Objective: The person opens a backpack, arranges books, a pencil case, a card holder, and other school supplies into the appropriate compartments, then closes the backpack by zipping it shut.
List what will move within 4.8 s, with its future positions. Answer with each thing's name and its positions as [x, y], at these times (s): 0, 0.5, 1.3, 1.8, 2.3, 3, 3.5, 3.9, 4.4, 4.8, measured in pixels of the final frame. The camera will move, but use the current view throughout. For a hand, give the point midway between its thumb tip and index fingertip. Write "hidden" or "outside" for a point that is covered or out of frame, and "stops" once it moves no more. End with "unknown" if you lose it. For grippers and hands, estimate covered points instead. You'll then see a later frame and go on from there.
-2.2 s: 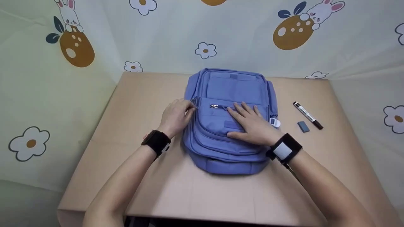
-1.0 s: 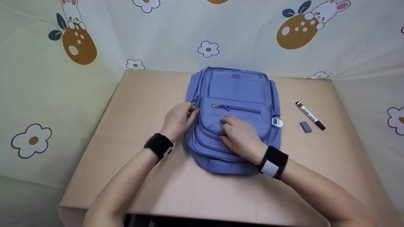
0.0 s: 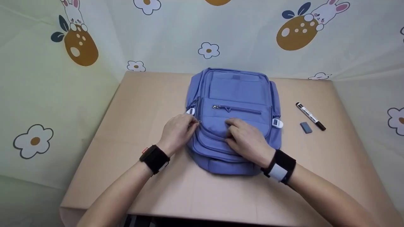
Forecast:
left hand: [195, 125] [195, 125] [199, 132] [206, 137] [205, 137] [220, 141] [223, 142] [222, 142] [237, 148] [244, 150]
right hand: [225, 140] [239, 140] [240, 141] [241, 142] [256, 144] [255, 143] [256, 143] [262, 141] stops

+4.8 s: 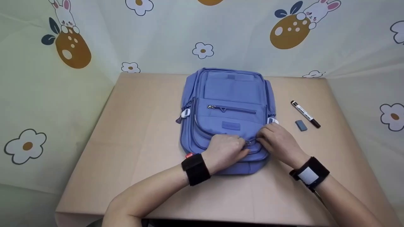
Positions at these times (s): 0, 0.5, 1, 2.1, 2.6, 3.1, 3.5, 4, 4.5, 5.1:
left hand: [240, 150] [219, 137] [218, 137] [218, 139] [240, 139] [246, 140] stops
right hand: [256, 140] [256, 140] [255, 141] [262, 143] [263, 141] [263, 142] [267, 136] [269, 127] [270, 114] [270, 112]

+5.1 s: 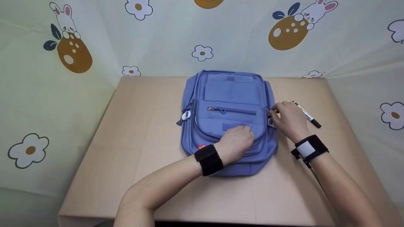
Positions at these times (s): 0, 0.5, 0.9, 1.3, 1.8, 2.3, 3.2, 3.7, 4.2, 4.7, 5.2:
small blue eraser: [302, 126] [302, 126] [302, 126] [302, 126] hidden hidden [294, 114] [234, 122] [222, 117] stops
left hand: [244, 141] [244, 140] [240, 140] [213, 121] [208, 97] [208, 89] stops
right hand: [270, 113] [258, 139] [260, 135] [267, 119] [275, 104] [299, 125] [292, 120] [235, 127] [224, 122] [253, 125] [308, 116]

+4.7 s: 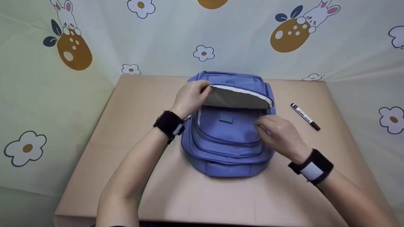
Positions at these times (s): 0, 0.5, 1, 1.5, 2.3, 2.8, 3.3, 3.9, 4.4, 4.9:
black and white marker pen: [306, 117] [303, 114] [301, 113] [302, 112] [272, 105] [230, 127] [230, 127] [229, 131] [230, 139] [230, 139]
left hand: [210, 90] [210, 90] [210, 90] [210, 91] [210, 90] [210, 91] [210, 92] [210, 92] [209, 94] [209, 100]
right hand: [254, 127] [308, 119] [305, 121] [305, 119] [272, 108] [230, 128] [229, 130] [229, 132] [236, 127] [260, 112]

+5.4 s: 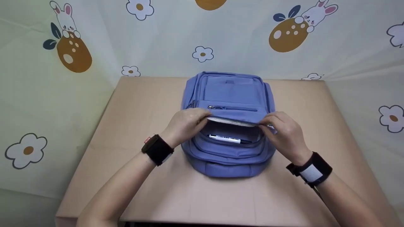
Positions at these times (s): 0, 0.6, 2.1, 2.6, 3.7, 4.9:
left hand: [208, 118] [208, 137] [232, 144] [232, 144] [232, 144] [258, 135]
right hand: [259, 126] [255, 141] [268, 122] [265, 111] [268, 120] [269, 131]

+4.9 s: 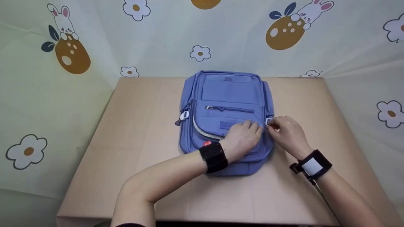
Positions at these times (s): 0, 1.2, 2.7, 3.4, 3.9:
left hand: [256, 133] [250, 139] [219, 140] [217, 140] [210, 137]
right hand: [267, 128] [263, 142] [262, 144] [241, 151] [241, 150]

